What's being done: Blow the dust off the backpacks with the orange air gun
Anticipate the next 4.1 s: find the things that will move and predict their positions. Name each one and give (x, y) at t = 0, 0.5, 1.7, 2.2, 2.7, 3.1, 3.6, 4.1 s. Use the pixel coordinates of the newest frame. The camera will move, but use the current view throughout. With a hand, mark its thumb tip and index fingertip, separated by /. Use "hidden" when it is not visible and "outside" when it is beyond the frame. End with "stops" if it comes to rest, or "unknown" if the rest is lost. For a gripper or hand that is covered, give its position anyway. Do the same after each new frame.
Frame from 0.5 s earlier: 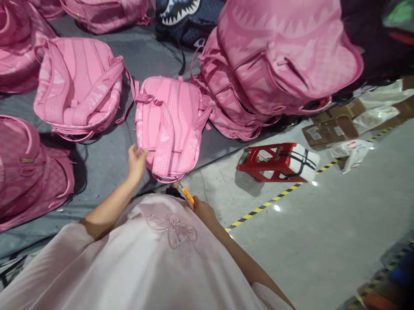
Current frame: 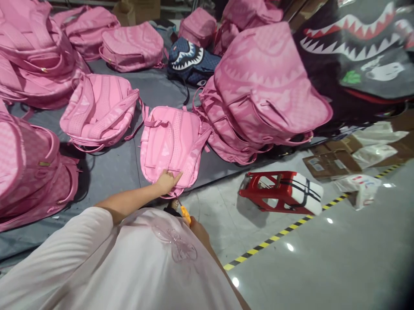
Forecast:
orange air gun: (185, 214) (198, 221) hidden hidden (214, 175) (185, 187) (193, 173) (204, 177)
pink shark backpack: (172, 146) (193, 136) (189, 152) (173, 149) (172, 151) (175, 153) (179, 152) (177, 150)
left hand: (171, 186)/(182, 173) (181, 165)/(174, 156) (194, 166)/(202, 164) (174, 147)/(178, 144) (166, 142)/(168, 142) (174, 142)/(175, 143) (171, 141)/(172, 141) (174, 141)/(178, 140)
right hand: (184, 220)/(186, 224) (196, 224)/(196, 217) unknown

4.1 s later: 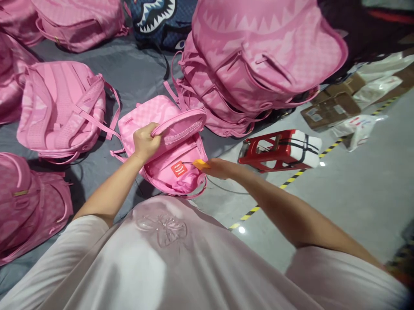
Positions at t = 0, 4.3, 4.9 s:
orange air gun: (200, 164) (179, 147) (148, 144)
pink shark backpack: (163, 145) (252, 47) (252, 47)
pink shark backpack: (63, 109) (141, 154) (140, 161)
left hand: (157, 135)/(161, 133) (143, 178)/(126, 169) (129, 182)/(140, 179)
right hand: (199, 168)/(204, 169) (179, 150)/(180, 155) (148, 161)/(161, 161)

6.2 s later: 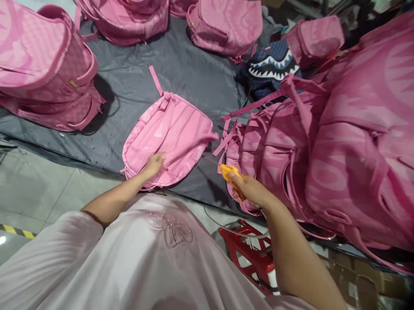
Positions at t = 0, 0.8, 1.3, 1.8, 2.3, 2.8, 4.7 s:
orange air gun: (229, 172) (212, 173) (174, 187) (181, 183) (182, 183) (185, 189) (174, 209)
pink shark backpack: (168, 142) (170, 140) (176, 140) (178, 139) (177, 136) (181, 132) (156, 127)
left hand: (165, 159)/(167, 156) (142, 147)/(140, 144) (146, 147)/(147, 149) (147, 140)/(156, 147) (145, 135)/(158, 144) (146, 131)/(162, 143) (153, 170)/(166, 153)
right hand: (225, 172)/(226, 185) (209, 175)/(210, 179) (173, 190)/(176, 191) (177, 185)/(183, 190) (177, 187)/(183, 191) (180, 194)/(184, 199) (173, 211)/(171, 214)

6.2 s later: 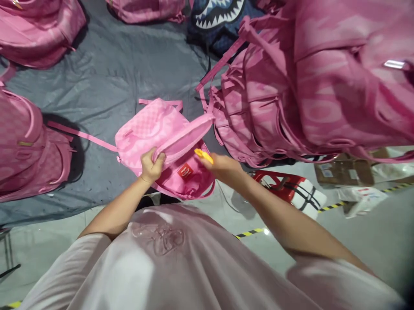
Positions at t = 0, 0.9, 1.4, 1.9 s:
orange air gun: hidden (176, 179) (192, 165) hidden
pink shark backpack: (165, 146) (170, 148) (175, 142) (173, 144)
left hand: (160, 152)/(158, 160) (156, 136)/(154, 148) (149, 131)/(147, 143) (156, 132)/(154, 141)

